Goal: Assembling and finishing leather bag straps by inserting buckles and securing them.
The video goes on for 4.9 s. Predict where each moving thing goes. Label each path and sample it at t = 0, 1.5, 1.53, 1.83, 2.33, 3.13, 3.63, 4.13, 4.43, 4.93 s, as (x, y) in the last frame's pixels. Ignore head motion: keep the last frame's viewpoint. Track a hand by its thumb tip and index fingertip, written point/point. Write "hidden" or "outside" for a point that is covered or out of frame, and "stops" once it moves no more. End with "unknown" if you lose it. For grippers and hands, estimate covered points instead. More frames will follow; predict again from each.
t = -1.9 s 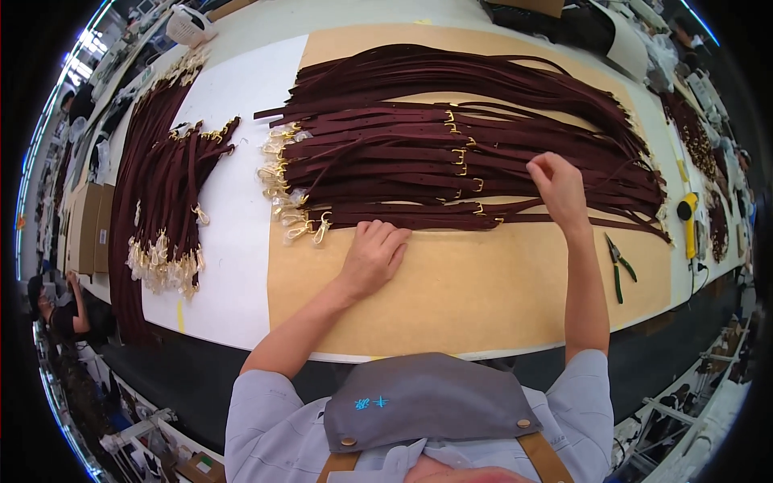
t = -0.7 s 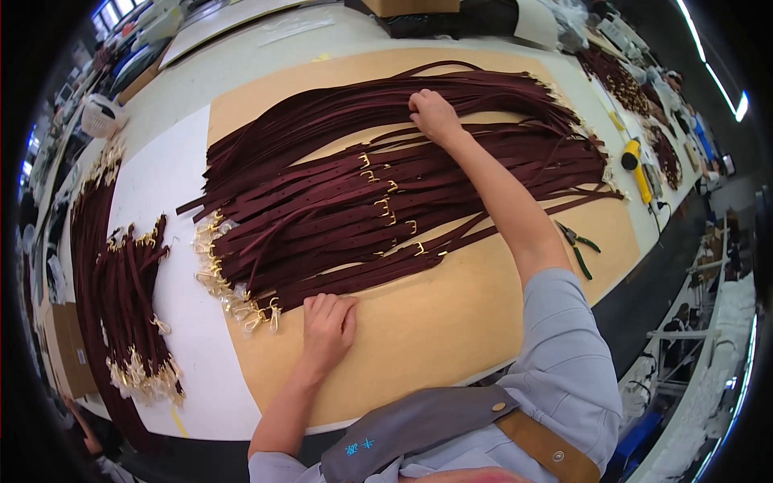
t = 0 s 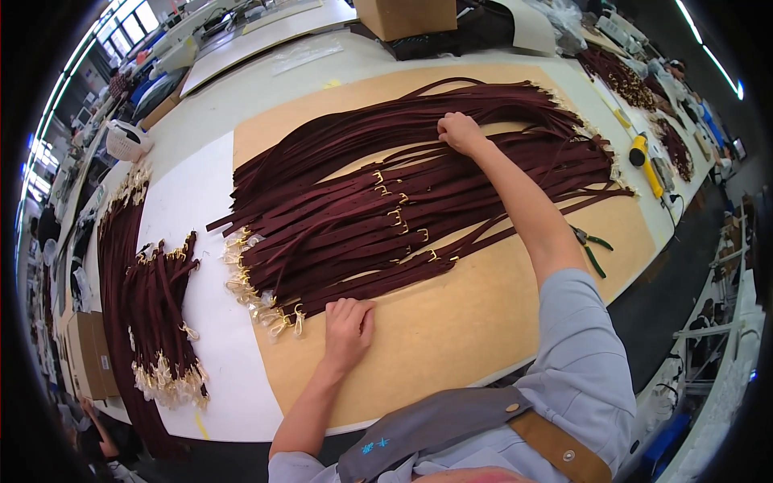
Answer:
long burgundy leather strap with holes: (444, 130) (478, 218) (473, 195) (485, 234) (486, 244) (455, 297) (464, 300) (461, 311) (490, 298) (500, 302)
short burgundy strap with gold buckle and clasp: (180, 284) (180, 284) (180, 284) (180, 284) (180, 284) (180, 284) (180, 284) (180, 284) (180, 284) (142, 275)
left hand: (370, 312)/(372, 307) (222, 332)/(208, 270) (213, 342)/(195, 283) (374, 339)/(375, 300) (310, 364)/(322, 363) (373, 340)/(368, 324) (348, 331)/(356, 335) (373, 337)/(377, 332) (213, 297)/(210, 292) (150, 281)/(142, 277)
right hand: (440, 136)/(443, 132) (522, 185)/(508, 172) (526, 180)/(512, 167) (545, 185)/(534, 171) (617, 141)/(615, 135) (445, 311)/(438, 298) (454, 302)/(460, 305) (424, 320)/(426, 318) (395, 316)/(402, 317) (399, 315)/(406, 320)

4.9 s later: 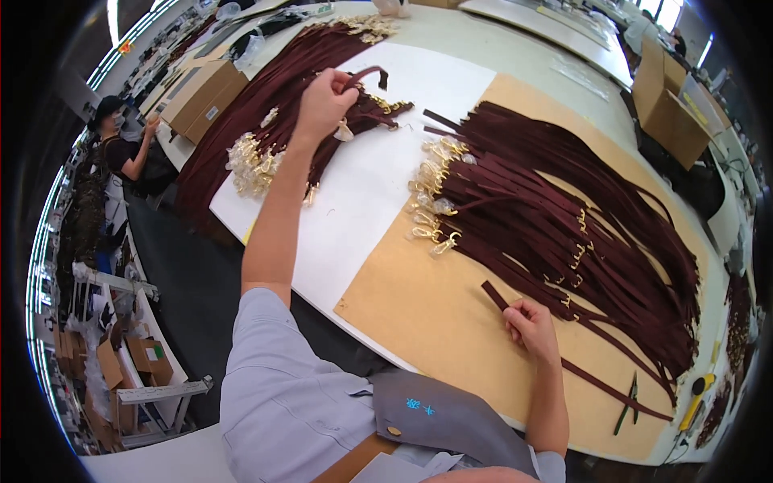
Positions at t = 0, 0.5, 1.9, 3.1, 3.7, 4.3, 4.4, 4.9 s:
long burgundy leather strap with holes: (574, 369) (573, 358) (592, 364) (594, 338) (595, 346) (596, 349) (596, 350) (589, 347)
short burgundy strap with gold buckle and clasp: (350, 82) (458, 261) (477, 274) (494, 299) (505, 307) (511, 308) (508, 307) (501, 305)
left hand: (354, 92)/(347, 83) (418, 257)/(434, 241) (529, 285)/(544, 268) (562, 326)/(569, 303) (576, 337)/(580, 320) (579, 333)/(569, 327) (578, 334)/(566, 330) (574, 334)/(556, 334)
right hand: (507, 310)/(507, 318) (521, 296)/(519, 302) (549, 306)/(543, 310) (637, 314)/(613, 311) (637, 343)/(624, 336) (611, 350)/(615, 337) (609, 349)/(613, 338) (600, 345)/(606, 333)

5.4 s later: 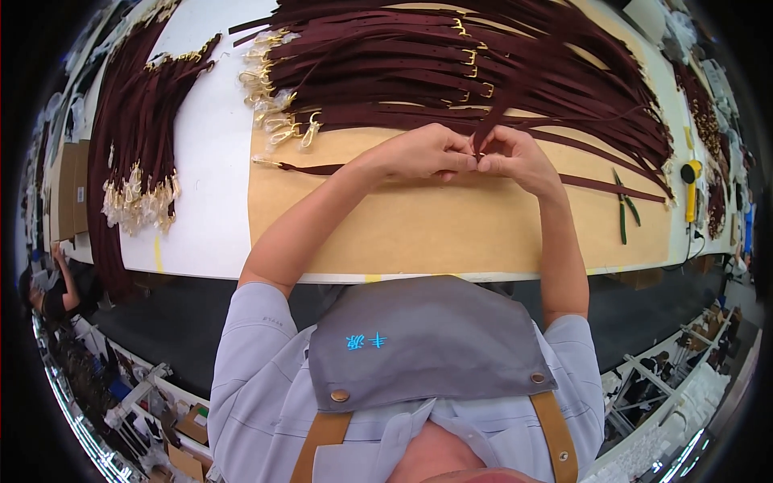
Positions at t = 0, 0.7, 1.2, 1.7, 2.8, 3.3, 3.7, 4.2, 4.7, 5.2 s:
long burgundy leather strap with holes: (507, 173) (510, 175) (510, 168) (514, 172) (516, 160) (516, 160) (513, 157) (510, 150) (504, 137) (519, 145)
short burgundy strap with gold buckle and clasp: (368, 171) (375, 176) (375, 180) (373, 180) (370, 181) (371, 180) (372, 182) (370, 181) (359, 177) (389, 168)
left hand: (473, 168)/(464, 177) (445, 170)/(455, 167) (455, 175)/(454, 181) (457, 177)/(462, 184) (452, 180)/(463, 186) (451, 181)/(462, 185) (454, 182)/(456, 187) (457, 178)/(460, 183) (450, 172)/(458, 174) (459, 181)/(466, 177)
right hand: (478, 164)/(481, 153) (409, 184)/(421, 163) (402, 231)/(404, 212) (502, 171)/(511, 170) (479, 178)/(483, 178) (473, 179)/(478, 180) (481, 182)/(485, 181) (480, 173)/(482, 176) (464, 163)/(472, 168) (487, 176)/(497, 176)

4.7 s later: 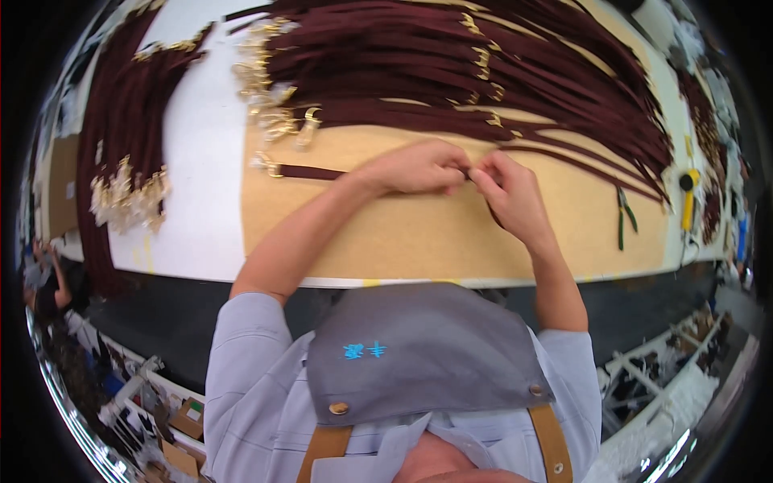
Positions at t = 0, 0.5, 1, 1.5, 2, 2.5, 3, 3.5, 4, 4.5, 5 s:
long burgundy leather strap with holes: (519, 150) (534, 159) (559, 170) (563, 196) (580, 191) (580, 196) (568, 202) (551, 200) (548, 204) (577, 202) (574, 196)
short burgundy strap with gold buckle and clasp: (368, 179) (399, 171) (392, 164) (395, 170) (413, 136) (436, 173) (446, 176) (439, 180) (440, 178) (456, 172) (431, 152)
left hand: (462, 181)/(469, 182) (470, 189)/(477, 185) (444, 179)/(450, 175) (446, 178)/(449, 162) (380, 116)/(384, 99) (457, 160)/(465, 163) (461, 174)/(457, 174) (443, 184)/(444, 187) (442, 179)/(446, 175) (450, 175)/(436, 179) (442, 159)/(434, 157)
right hand: (478, 173)/(484, 178) (498, 187)/(509, 188) (484, 172)/(477, 166) (480, 170)/(476, 181) (541, 156)/(534, 162) (555, 174)/(548, 174) (487, 189)/(493, 174) (463, 181)/(467, 181) (458, 179)/(464, 184) (609, 188)/(622, 184) (614, 244)/(623, 247)

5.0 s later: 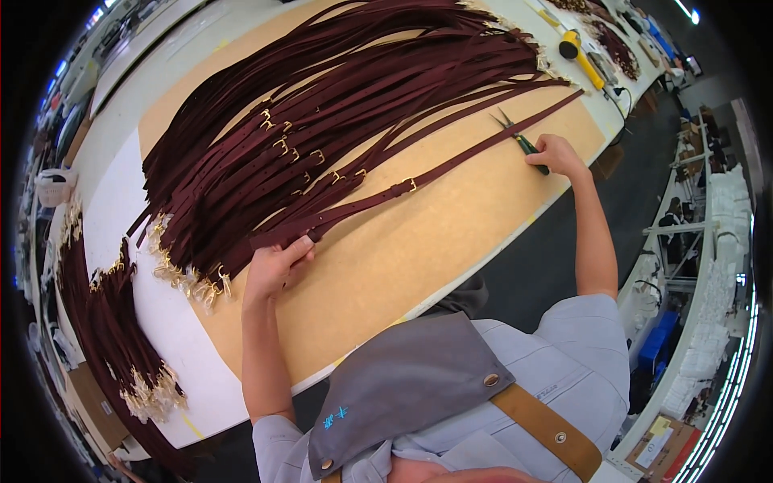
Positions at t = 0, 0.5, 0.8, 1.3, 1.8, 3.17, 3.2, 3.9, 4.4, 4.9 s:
long burgundy leather strap with holes: (441, 169) (428, 170) (425, 172) (428, 170) (432, 173) (438, 182) (437, 182) (434, 173) (438, 180) (443, 187)
short burgundy strap with gold buckle and clasp: (302, 242) (319, 231) (315, 233) (314, 236) (322, 232) (338, 246) (334, 248) (336, 252) (325, 259) (322, 259)
green-handled pliers: (522, 140) (551, 158) (441, 150) (381, 180) (378, 191) (470, 132) stops
left hand: (312, 240)/(308, 242) (327, 227)/(328, 229) (324, 228)/(326, 231) (322, 232)/(326, 229) (328, 230)/(337, 225) (336, 247)/(340, 251) (337, 248)/(341, 251) (343, 248)/(349, 248) (338, 261)/(342, 254) (326, 263)/(314, 254)
right hand: (531, 161)/(543, 154) (540, 164)/(536, 172) (449, 178)/(431, 159) (428, 154)/(388, 126) (404, 172)/(397, 158) (315, 229)/(318, 222) (320, 226)/(326, 222) (351, 236)/(361, 234) (334, 255)/(346, 248) (340, 236)/(354, 237)

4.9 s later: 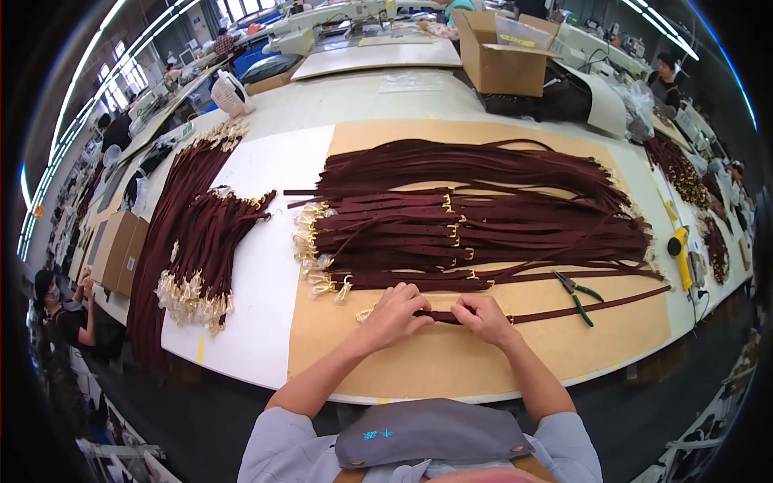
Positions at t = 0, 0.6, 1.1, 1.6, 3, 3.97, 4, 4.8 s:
long burgundy leather strap with holes: (537, 316) (517, 310) (529, 300) (545, 280) (479, 243) stops
short burgundy strap with gold buckle and clasp: (429, 316) (423, 300) (422, 299) (462, 272) (406, 231) stops
green-handled pliers: (575, 293) (575, 293) (575, 293) (598, 271) (596, 276) (599, 281) (599, 283) (597, 275)
left hand: (430, 320)/(426, 310) (420, 299)/(417, 293) (411, 305)/(414, 295) (374, 271)/(379, 269) (397, 257)/(399, 231) (341, 200)/(342, 196) (344, 197)/(345, 194) (356, 165)/(353, 171)
right hand: (453, 309)/(459, 317) (464, 293)/(469, 310) (463, 301)/(473, 303) (618, 279)/(617, 275) (525, 233)/(531, 215) (607, 274)/(605, 266) (608, 281)/(606, 272) (556, 257)/(550, 250)

